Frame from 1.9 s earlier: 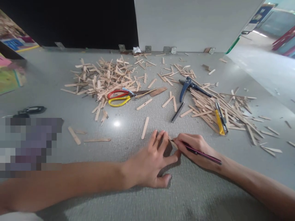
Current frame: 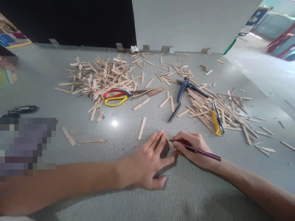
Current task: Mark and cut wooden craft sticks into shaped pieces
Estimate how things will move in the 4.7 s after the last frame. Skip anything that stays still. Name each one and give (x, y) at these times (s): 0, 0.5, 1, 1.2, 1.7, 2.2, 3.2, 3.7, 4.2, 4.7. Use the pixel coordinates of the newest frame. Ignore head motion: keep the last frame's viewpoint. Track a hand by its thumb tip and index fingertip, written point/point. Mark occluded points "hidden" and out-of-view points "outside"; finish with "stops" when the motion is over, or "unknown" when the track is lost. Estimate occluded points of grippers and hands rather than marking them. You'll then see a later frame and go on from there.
right hand: (173, 140)/(174, 146) (170, 138)/(176, 146) (171, 138)/(176, 147) (171, 138)/(176, 147) (172, 142)/(177, 150) (174, 143)/(180, 151) (176, 138)/(180, 147) (172, 138)/(175, 146) (171, 138)/(175, 146) (172, 141)/(178, 150)

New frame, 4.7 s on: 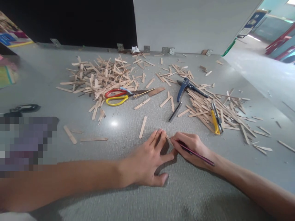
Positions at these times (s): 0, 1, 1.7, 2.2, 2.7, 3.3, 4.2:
maroon craft knife: (191, 151) (196, 149) (214, 135) (205, 141) (185, 148) (184, 148) (182, 149)
wooden craft stick: (169, 141) (170, 142) (162, 126) (173, 128) (168, 144) stops
left hand: (168, 177)/(177, 150) (167, 169)/(174, 147) (154, 130)/(154, 133) (165, 132)/(160, 142) (160, 144)/(154, 153) stops
right hand: (172, 140)/(178, 149) (176, 139)/(181, 149) (210, 126)/(209, 110) (198, 141)/(190, 132) (183, 150)/(178, 147) (184, 150)/(177, 144) (183, 145)/(183, 152)

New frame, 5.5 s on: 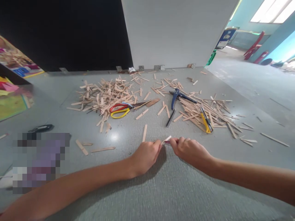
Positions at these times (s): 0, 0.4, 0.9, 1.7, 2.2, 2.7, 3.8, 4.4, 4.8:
maroon craft knife: (173, 143) (173, 147) (174, 157) (171, 157) (169, 158) (171, 158) (175, 139) (182, 152) (183, 154)
wooden craft stick: (165, 141) (164, 137) (164, 137) (166, 137) (166, 137) (167, 138) (162, 130) (166, 137) (167, 139)
left hand: (159, 145)/(158, 151) (156, 140)/(156, 147) (158, 140)/(155, 150) (158, 142)/(156, 151) (159, 141)/(156, 151) (161, 142)/(158, 150) (161, 136)/(160, 145) (162, 142)/(160, 151) (163, 143)/(160, 152)
right hand: (177, 142)/(176, 146) (168, 145)/(170, 150) (161, 150)/(168, 154) (160, 152)/(165, 153) (155, 155)/(162, 156) (158, 154)/(165, 156) (170, 138)/(174, 149) (163, 156)/(171, 158) (164, 156)/(171, 156)

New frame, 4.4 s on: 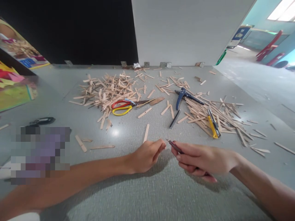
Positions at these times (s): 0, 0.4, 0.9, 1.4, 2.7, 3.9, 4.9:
maroon craft knife: (186, 158) (187, 160) (178, 162) (182, 154) (200, 132) (182, 150) (179, 148)
wooden craft stick: (170, 140) (170, 141) (167, 134) (167, 132) (161, 145) (165, 143) (165, 143)
left hand: (164, 145)/(161, 154) (166, 146)/(162, 155) (166, 140)/(162, 154) (167, 138)/(161, 153) (172, 150)/(168, 130) (164, 142)/(162, 147) (162, 142)/(159, 149)
right hand: (165, 161)/(173, 163) (166, 161)/(174, 161) (162, 157)/(167, 156) (166, 150)/(167, 151) (190, 130)/(198, 140) (183, 147)/(169, 139) (182, 146)/(170, 142)

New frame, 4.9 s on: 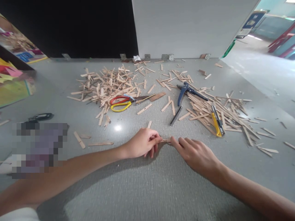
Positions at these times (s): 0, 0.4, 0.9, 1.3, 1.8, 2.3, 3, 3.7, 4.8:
maroon craft knife: (179, 146) (179, 146) (176, 142) (175, 139) (173, 137) (173, 137) (177, 135) (176, 140) (169, 144)
wooden craft stick: (165, 141) (165, 141) (163, 140) (163, 139) (163, 137) (162, 137) (161, 127) stops
left hand: (162, 139)/(159, 147) (162, 139)/(157, 148) (163, 138)/(157, 147) (165, 138)/(156, 147) (164, 137)/(156, 146) (164, 137)/(156, 146) (158, 127)/(161, 135) (160, 132)/(157, 143) (157, 133)/(154, 142)
right hand: (182, 144)/(170, 139) (181, 143)/(179, 149) (178, 140)/(175, 145) (177, 136)/(175, 141) (175, 134)/(174, 137) (174, 135)/(173, 137) (177, 139)/(170, 142) (172, 144)/(172, 151) (159, 141)/(169, 148)

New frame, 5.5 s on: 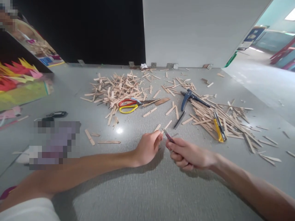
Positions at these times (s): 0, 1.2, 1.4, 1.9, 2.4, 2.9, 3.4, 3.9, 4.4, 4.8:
maroon craft knife: (175, 145) (181, 136) (175, 141) (177, 142) (180, 138) (183, 139) (182, 139) (181, 138) (178, 138) (182, 139)
wooden craft stick: (166, 128) (170, 129) (168, 126) (167, 125) (169, 128) (170, 133) (170, 131) (170, 134) (171, 129) (170, 136)
left hand: (163, 135)/(159, 143) (162, 137)/(162, 144) (162, 134)/(161, 142) (163, 135)/(161, 143) (164, 138)/(163, 144) (164, 141)/(164, 146) (164, 140)/(163, 146) (165, 141)/(164, 146) (165, 139)/(164, 145) (168, 141)/(167, 144)
right hand: (163, 142)/(174, 148) (172, 140)/(179, 145) (164, 137)/(172, 146) (166, 136)/(172, 144) (168, 139)/(177, 146) (173, 142)/(182, 146) (170, 141)/(180, 146) (172, 140)/(184, 146) (169, 137)/(177, 145) (173, 139)/(183, 148)

